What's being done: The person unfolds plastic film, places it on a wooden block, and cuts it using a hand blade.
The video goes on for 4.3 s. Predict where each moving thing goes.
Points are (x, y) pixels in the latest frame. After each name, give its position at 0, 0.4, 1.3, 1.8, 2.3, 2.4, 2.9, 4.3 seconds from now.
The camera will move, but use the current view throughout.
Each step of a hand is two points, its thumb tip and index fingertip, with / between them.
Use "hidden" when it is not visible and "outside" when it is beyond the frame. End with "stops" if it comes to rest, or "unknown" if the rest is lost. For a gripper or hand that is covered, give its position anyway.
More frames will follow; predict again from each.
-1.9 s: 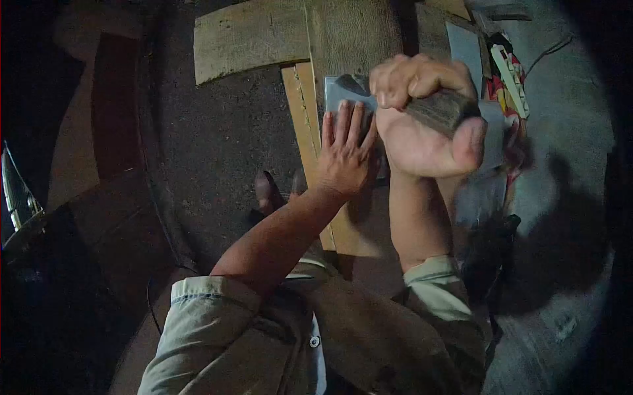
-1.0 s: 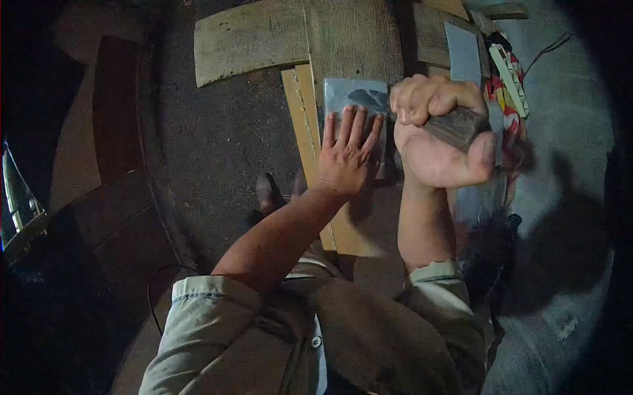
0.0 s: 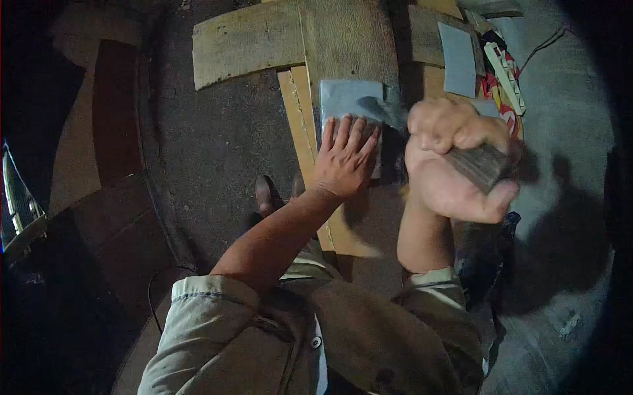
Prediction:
wooden-handled knife: (461, 156) (415, 127) (467, 147) (455, 144) (405, 156) (428, 162) (450, 152) (441, 189)
left hand: (370, 157)/(376, 127) (367, 158)/(373, 131) (369, 156)/(376, 124) (365, 178)/(375, 156) stops
right hand: (517, 216)/(464, 144) (478, 169)/(410, 117) (519, 186)/(465, 134) (497, 179)/(451, 124) (466, 194)/(400, 141) (482, 198)/(421, 147) (499, 189)/(449, 142) (483, 232)/(435, 176)

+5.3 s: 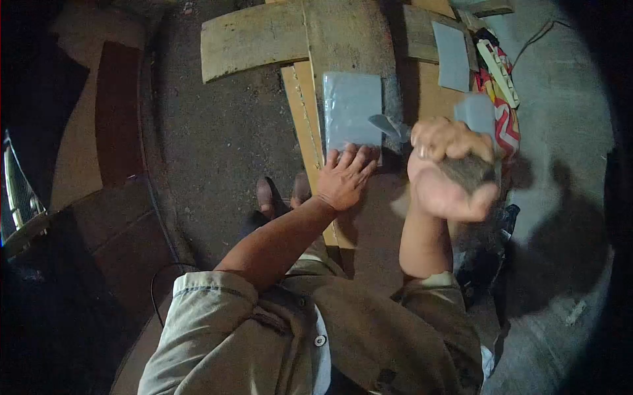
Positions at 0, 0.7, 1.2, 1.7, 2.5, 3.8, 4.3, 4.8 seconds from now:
wooden-handled knife: (455, 167) (418, 158) (446, 166) (447, 160) (421, 170) (449, 180) (405, 192) (442, 212)
left hand: (363, 176)/(370, 158) (364, 179)/(373, 158) (363, 179)/(372, 159) (359, 188)/(370, 162) (359, 198)/(369, 163) (351, 205)/(362, 178) (355, 209)/(364, 172) (351, 208)/(364, 173)
right hand: (495, 206)/(452, 154) (464, 178)/(414, 141) (482, 197)/(440, 155) (487, 183)/(449, 147) (477, 189)/(424, 156) (486, 207)/(451, 169) (455, 212)/(403, 175) (479, 244)/(441, 196)

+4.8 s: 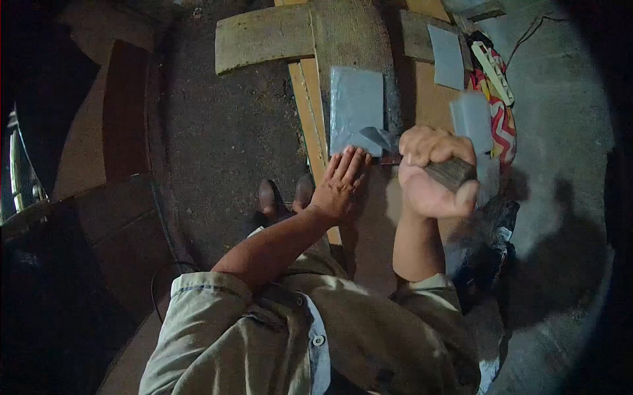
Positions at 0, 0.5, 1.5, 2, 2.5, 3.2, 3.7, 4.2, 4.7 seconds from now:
wooden-handled knife: (437, 169) (456, 165) (420, 179) (434, 166) (442, 176) (414, 198) (399, 190) (418, 184) (440, 186)
left hand: (353, 197)/(365, 162) (355, 192)/(369, 162) (354, 193)/(361, 165) (355, 187)/(365, 163) (361, 195)/(363, 168) (339, 139)/(342, 100) (339, 138)/(343, 100) unknown
right hand: (476, 196)/(435, 155) (488, 185)/(453, 155) (465, 209)/(416, 172) (472, 189)/(431, 159) (472, 193)/(440, 164) (456, 226)/(418, 190) (441, 217)/(397, 177) (451, 208)/(417, 173) (473, 208)/(441, 175)

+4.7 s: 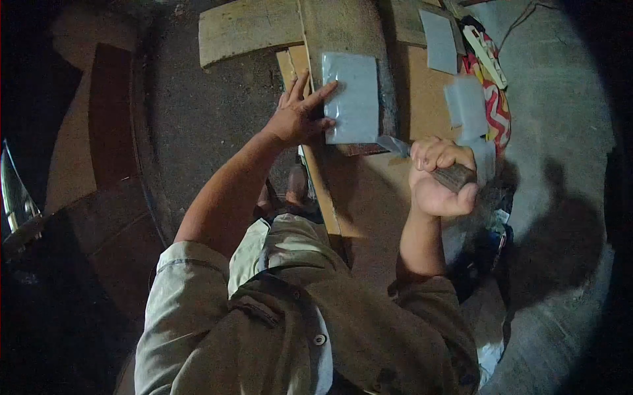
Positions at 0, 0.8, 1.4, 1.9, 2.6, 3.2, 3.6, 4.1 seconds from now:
wooden-handled knife: (443, 173) (387, 178) (408, 172) (434, 151) hidden hidden hidden hidden
folded clear plastic film: (350, 98) (350, 98) (350, 98) (350, 98) (350, 98) (371, 115) (373, 103) (358, 128)
left hand: (333, 127)/(334, 87) (332, 127)/(334, 86) (332, 127)/(334, 86) (336, 136)/(308, 91) (335, 138)/(329, 100) (359, 163)/(355, 124) (379, 152)/(367, 111) (342, 127)/(353, 130)
right hand: (477, 194)/(444, 161) (427, 206)/(377, 168) (446, 202)/(404, 165) (430, 139)/(426, 144) (397, 148)/(412, 144) (387, 132)/(405, 125) (396, 137)/(399, 124) (380, 140)/(400, 114)

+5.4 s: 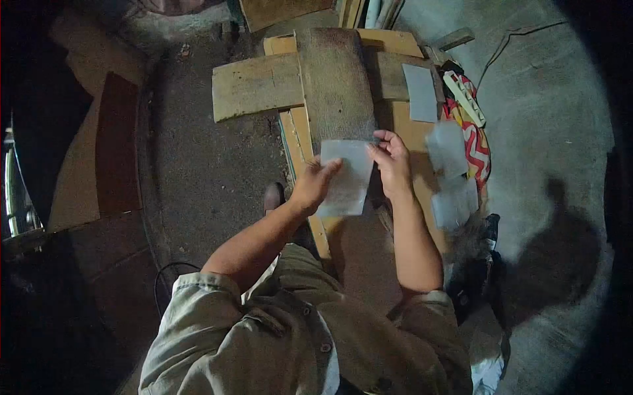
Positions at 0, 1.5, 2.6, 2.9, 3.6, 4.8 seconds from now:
wooden-handled knife: (385, 217) (444, 195) (386, 132) (402, 134) (383, 151) (390, 158)
folded clear plastic film: (345, 178) (343, 164) stops
left hand: (338, 163)/(341, 166) (359, 186)/(361, 155) (360, 183)/(360, 154) (357, 185)/(360, 154) (360, 193)/(360, 172) (357, 194)/(357, 179)
right hand: (369, 146)/(375, 133) (442, 204)/(445, 187) (442, 168)/(394, 138) (451, 170)/(409, 137) (432, 191)/(384, 159) (443, 203)/(391, 170)

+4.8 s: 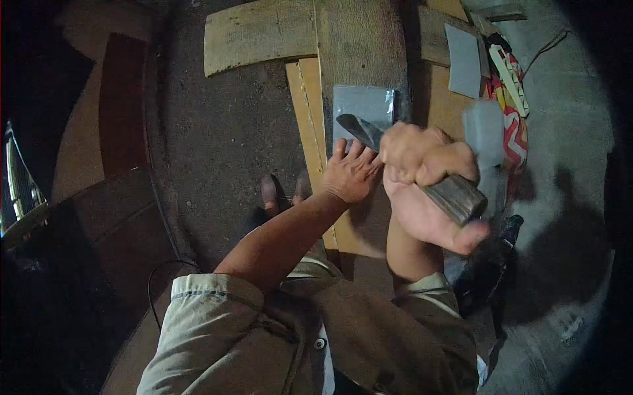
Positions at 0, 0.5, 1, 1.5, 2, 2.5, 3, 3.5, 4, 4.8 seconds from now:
wooden-handled knife: (435, 186) (456, 158) (466, 159) (430, 194) (432, 171) (463, 178) (436, 215) (437, 181) (457, 191) (417, 200)
left hand: (374, 174)/(376, 154) (380, 171)/(384, 148) (373, 173)/(382, 152) (372, 188)/(381, 167) (370, 188)/(380, 166) (369, 185)/(377, 165) (367, 191)/(376, 176) (369, 188)/(378, 169) (368, 194)/(377, 175) (357, 214)/(371, 186)
right hand: (489, 253)/(427, 181) (501, 214)/(447, 152) (511, 192)/(463, 150) (485, 247)/(423, 183) (475, 216)/(422, 159) (500, 218)/(455, 169) (481, 272)/(428, 209) (479, 224)/(426, 170) (493, 226)/(452, 180) (464, 240)/(409, 187)

